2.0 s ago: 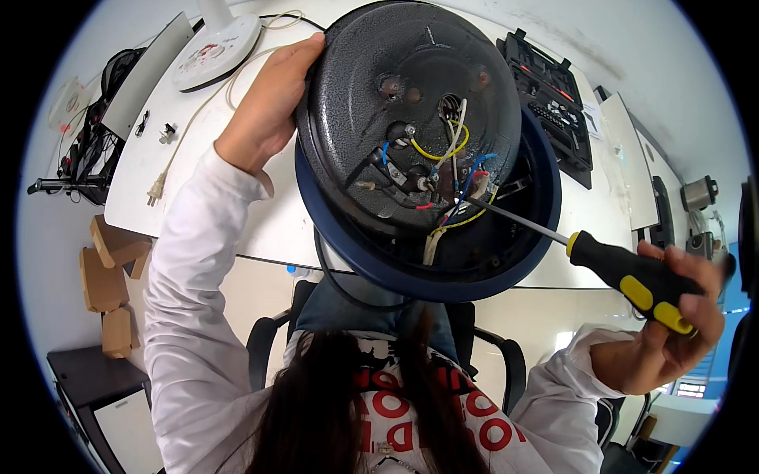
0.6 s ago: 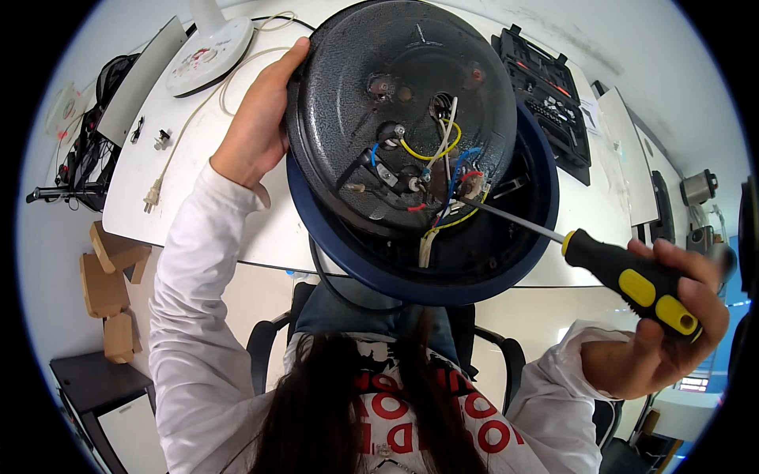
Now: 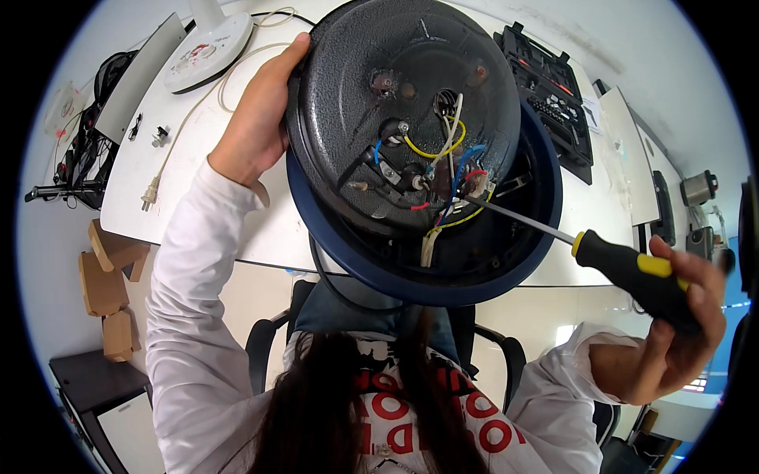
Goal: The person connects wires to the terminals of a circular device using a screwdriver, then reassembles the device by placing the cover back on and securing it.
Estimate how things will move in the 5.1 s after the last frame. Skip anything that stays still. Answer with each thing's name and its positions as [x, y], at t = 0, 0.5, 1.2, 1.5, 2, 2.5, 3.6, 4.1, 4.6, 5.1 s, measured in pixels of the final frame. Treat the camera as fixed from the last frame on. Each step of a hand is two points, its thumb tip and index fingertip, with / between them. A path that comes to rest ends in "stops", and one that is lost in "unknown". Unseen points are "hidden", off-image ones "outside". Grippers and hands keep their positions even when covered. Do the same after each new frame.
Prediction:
black and yellow screwdriver: [602, 257] [598, 267] [598, 270] [600, 268] [610, 271] [693, 306] [595, 242] [594, 245] [595, 249] [597, 253]
blue wire with ring terminal: [459, 172] [459, 172] [459, 172] [459, 172] [459, 172] [459, 172] [449, 145] [451, 147] [464, 145] [453, 158]
left hand: [303, 38]/[337, 54] [300, 39]/[334, 54] [300, 40]/[334, 56] [300, 40]/[333, 54] [299, 43]/[328, 55] [294, 49]/[305, 49] [425, 275]/[434, 232] [425, 271]/[429, 231] [433, 215]/[451, 181] [430, 219]/[452, 180]
right hand: [654, 321]/[693, 273] [641, 359]/[714, 284] [637, 365]/[706, 312] [636, 381]/[719, 309] [669, 388]/[711, 317] unknown

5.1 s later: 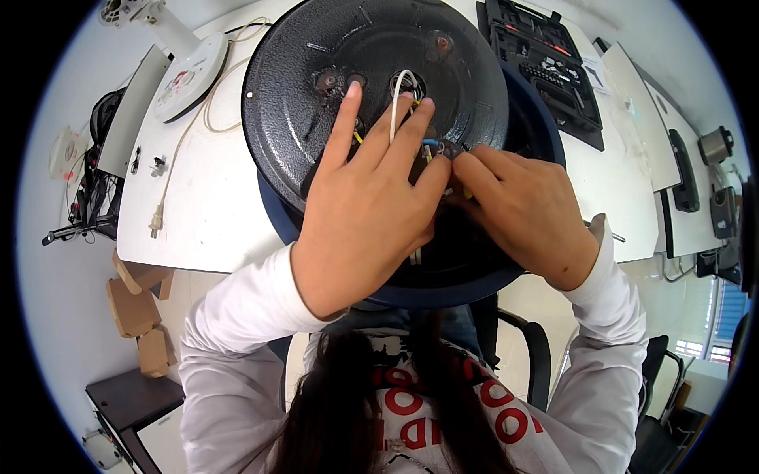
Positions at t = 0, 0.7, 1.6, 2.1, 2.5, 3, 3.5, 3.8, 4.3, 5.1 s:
black and yellow screwdriver: [610, 235] [590, 221] [580, 222] [625, 245] [600, 246] [573, 242] [564, 229] stops
blue wire with ring terminal: [431, 143] [434, 148] [428, 148] [420, 152] [424, 154] [436, 173] [415, 213] [396, 219] [406, 202] [369, 232]
yellow-green ground wire: [456, 210] [456, 210] [456, 210] [456, 210] [456, 210] [456, 210] hidden hidden hidden [437, 234]
left hand: [417, 213]/[431, 168] [416, 220]/[440, 164] [416, 216]/[442, 149] [385, 202]/[402, 141] [406, 199]/[394, 171] [418, 199]/[408, 188] [385, 238]/[382, 226] [382, 244]/[374, 235] [388, 229]/[381, 218] [332, 242]/[329, 230]
right hand: [473, 196]/[464, 173] [460, 206]/[463, 182] [455, 214]/[452, 183] [560, 222]/[595, 200] [537, 276]/[548, 286] [517, 273]/[524, 273] [509, 268]/[526, 244] [527, 263]/[545, 242] [416, 244]/[421, 215] [445, 224]/[455, 217]

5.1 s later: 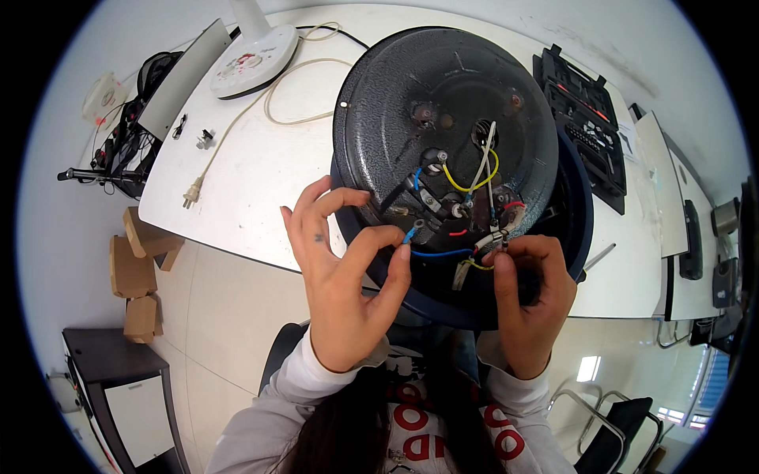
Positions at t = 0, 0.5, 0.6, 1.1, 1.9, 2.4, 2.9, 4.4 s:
blue wire with ring terminal: [427, 252] [450, 256] [457, 256] [454, 258] [448, 256] [433, 267] [458, 261] [463, 255]
left hand: [389, 255]/[390, 243] [422, 266]/[428, 253] [430, 270]/[439, 254] [428, 260]/[437, 247] [431, 263]/[434, 250] [439, 269]/[434, 258] [438, 267]/[442, 250] [433, 276]/[444, 263]
right hand: [492, 258]/[503, 253] [489, 260]/[502, 254] [488, 261]/[499, 254] [485, 264]/[491, 252] [475, 264]/[479, 251] [472, 267]/[475, 249] [476, 268]/[479, 250] [471, 270]/[481, 255]

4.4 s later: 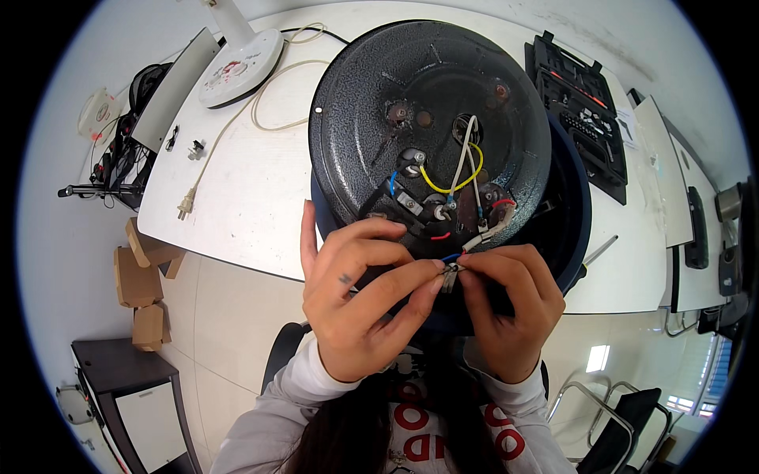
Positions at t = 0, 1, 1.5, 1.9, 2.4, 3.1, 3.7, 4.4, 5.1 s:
black and yellow screwdriver: [582, 270] [582, 270] [582, 270] hidden hidden hidden hidden [595, 267] [597, 312]
blue wire with ring terminal: [448, 258] [426, 257] [422, 255] [424, 256] [407, 263] [416, 259] [423, 262] [440, 257] [438, 256]
yellow-green ground wire: [454, 270] [448, 266] [446, 262] [442, 264] [436, 268] [432, 273] [451, 273] [458, 273] [456, 269]
left hand: [418, 281]/[427, 268] [390, 272]/[396, 256] [390, 267]/[399, 252] [400, 270]/[400, 260] [409, 277]/[405, 274] [411, 286]/[405, 282] [400, 283]/[406, 279] [398, 271]/[404, 266] [396, 271]/[406, 261]
right hand: [459, 273]/[468, 258] [463, 270]/[465, 252] [458, 235]/[457, 220] [487, 227]/[496, 213] [468, 223]/[461, 198] [457, 220]/[454, 207] [637, 246]/[644, 218] [579, 299]/[577, 273] [596, 381]/[649, 309]

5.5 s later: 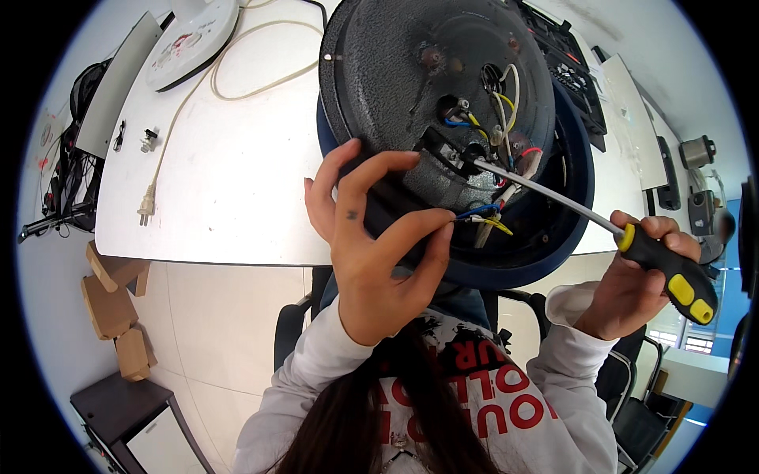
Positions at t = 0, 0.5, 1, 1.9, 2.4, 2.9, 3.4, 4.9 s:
black and yellow screwdriver: [632, 242] [638, 240] [659, 197] [706, 204] [708, 201] [720, 178] [702, 198] [650, 205]
yellow-green ground wire: [498, 225] [493, 228] [496, 224] [497, 225] [495, 223] [496, 222] [498, 220] [505, 210]
left hand: [425, 234]/[437, 222] [421, 235]/[432, 224] [431, 235]/[441, 224] [443, 245]/[451, 232] [442, 248]/[450, 235] unknown
right hand: [650, 287]/[671, 235] [641, 278]/[693, 198] [668, 232]/[698, 172] unknown

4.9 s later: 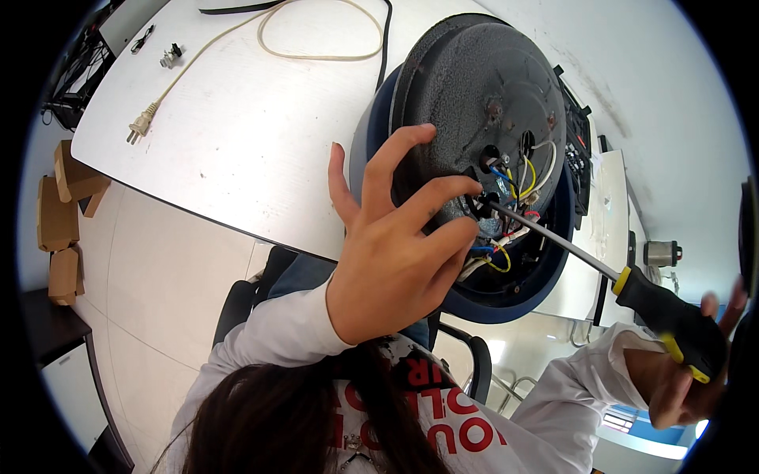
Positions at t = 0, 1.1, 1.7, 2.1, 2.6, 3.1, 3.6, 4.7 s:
black and yellow screwdriver: [631, 288] [639, 279] [642, 286] [641, 285] [641, 284] [638, 286] [643, 287] [649, 272]

